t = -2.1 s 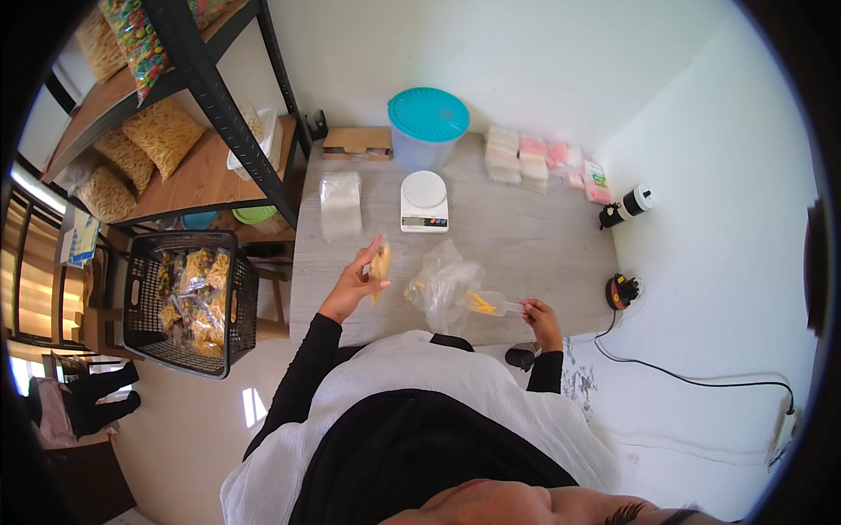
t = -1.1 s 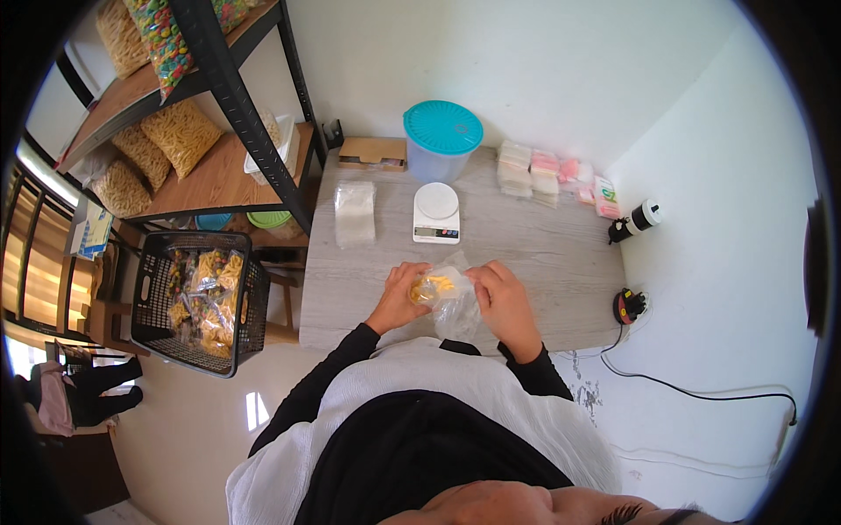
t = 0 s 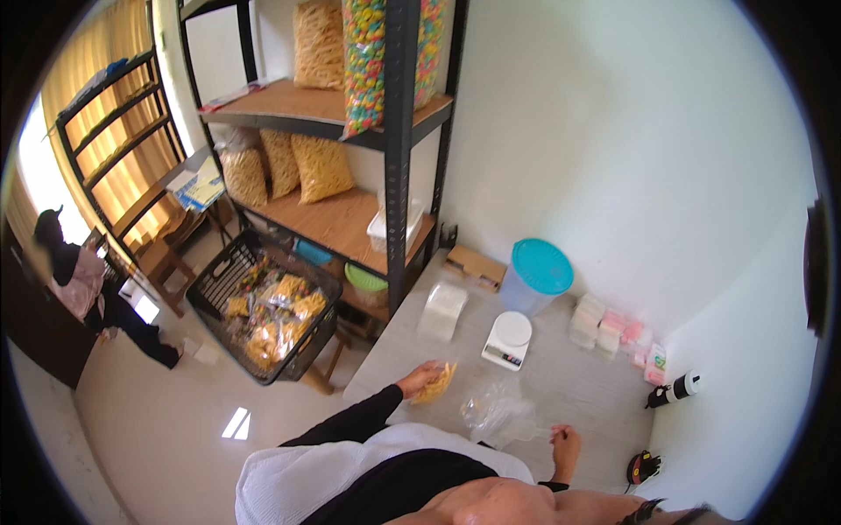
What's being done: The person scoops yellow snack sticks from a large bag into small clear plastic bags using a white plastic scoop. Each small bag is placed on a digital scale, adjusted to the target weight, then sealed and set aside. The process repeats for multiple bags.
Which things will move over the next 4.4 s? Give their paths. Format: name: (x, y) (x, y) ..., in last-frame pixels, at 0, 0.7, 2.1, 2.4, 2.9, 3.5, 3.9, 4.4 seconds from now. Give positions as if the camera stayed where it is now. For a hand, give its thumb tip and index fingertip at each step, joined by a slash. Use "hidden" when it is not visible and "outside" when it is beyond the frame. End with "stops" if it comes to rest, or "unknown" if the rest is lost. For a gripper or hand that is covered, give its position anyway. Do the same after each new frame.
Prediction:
small clear bag of yellow snack sticks: (435, 383) (442, 368) (437, 374) (437, 374) (449, 371) (461, 379) (470, 375) (455, 368)
translucent white plastic scoop: (523, 430) (508, 426) (506, 426) (514, 425) (521, 448) (521, 387) (507, 373) (536, 421)
left hand: (440, 376)/(448, 365) (449, 397)/(455, 379) (470, 400)/(474, 390) (463, 385)/(465, 361) (454, 387)/(434, 353) (462, 395)/(460, 356) (478, 396)/(473, 349) (466, 378)/(456, 338)
right hand: (557, 431)/(554, 430) (526, 431)/(528, 427) (519, 436)/(520, 434) (527, 440)/(527, 438) (551, 455)/(550, 453) (559, 403)/(559, 398) (543, 394)/(544, 388) (567, 424)/(567, 420)

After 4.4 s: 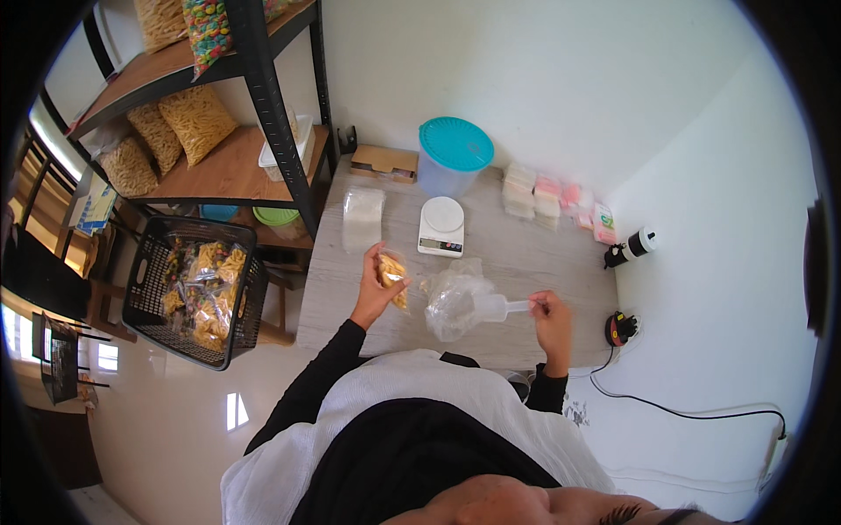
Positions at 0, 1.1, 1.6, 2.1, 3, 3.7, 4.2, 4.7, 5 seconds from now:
small clear bag of yellow snack sticks: (392, 277) (410, 287) (415, 298) (436, 294) (420, 304) (394, 320) (338, 344) (239, 375) (226, 378)
left hand: (409, 283)/(384, 244) (419, 297)/(397, 248) (417, 309)/(411, 283) (424, 302)/(421, 280) (419, 292)/(424, 282) (396, 307)/(398, 304) (345, 322)/(347, 320) (254, 345)/(257, 341) (242, 354)/(243, 351)
right hand: (531, 303)/(529, 299) (419, 304)/(423, 292) (422, 311)/(425, 296) (440, 301)/(445, 283) (445, 295)/(446, 292) (426, 300)/(428, 299) (364, 316)/(366, 314) (263, 343)/(267, 338) (250, 355)/(254, 350)

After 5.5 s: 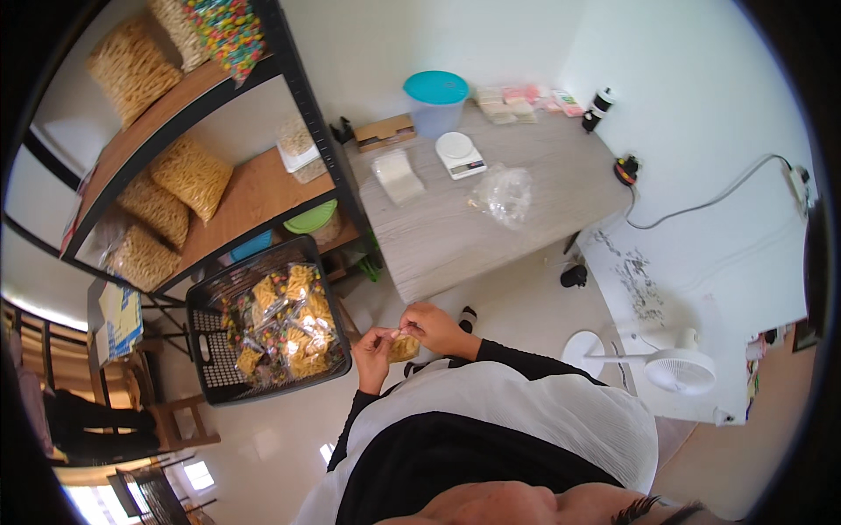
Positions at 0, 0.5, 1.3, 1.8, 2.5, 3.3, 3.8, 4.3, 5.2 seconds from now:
small clear bag of yellow snack sticks: (402, 346) (270, 323) hidden hidden hidden hidden hidden hidden hidden
translucent white plastic scoop: hidden hidden hidden (515, 205) (523, 201) (533, 196) (519, 198) (524, 187) (524, 187)
large clear plastic bag: (502, 196) (502, 196) (502, 196) (496, 209) (492, 204) (472, 213) (468, 218) (471, 219) (479, 239)
left hand: (394, 332)/(394, 334) (292, 329)/(287, 320) (446, 256)/(441, 240) (464, 222)/(458, 209) (465, 221)/(461, 217) (444, 243)/(439, 243) (446, 253)/(441, 251) (462, 260)/(453, 255) (439, 230)/(431, 229)
right hand: (403, 332)/(405, 326) (444, 319)/(440, 306) (517, 253)/(514, 246) (527, 218)/(523, 207) (519, 215)/(517, 206) (552, 214)/(549, 215) (529, 227)/(532, 218) (501, 242)/(511, 225) (543, 227)/(541, 221)

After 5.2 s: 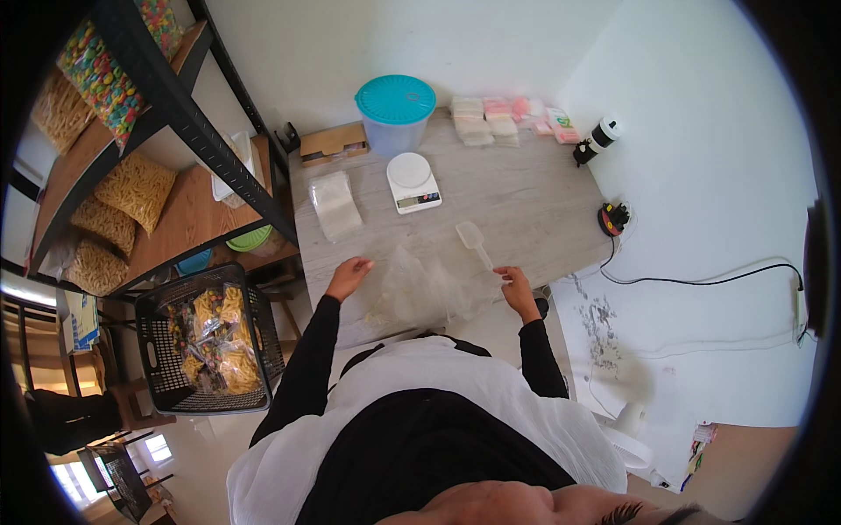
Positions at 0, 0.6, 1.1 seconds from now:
large clear plastic bag: (418, 285) (427, 295) (412, 230)
left hand: (375, 269)/(369, 263) (402, 264)/(402, 264) (340, 231)/(339, 230)
right hand: (495, 279)/(494, 271) (459, 275)/(460, 271) (486, 228)/(486, 227)

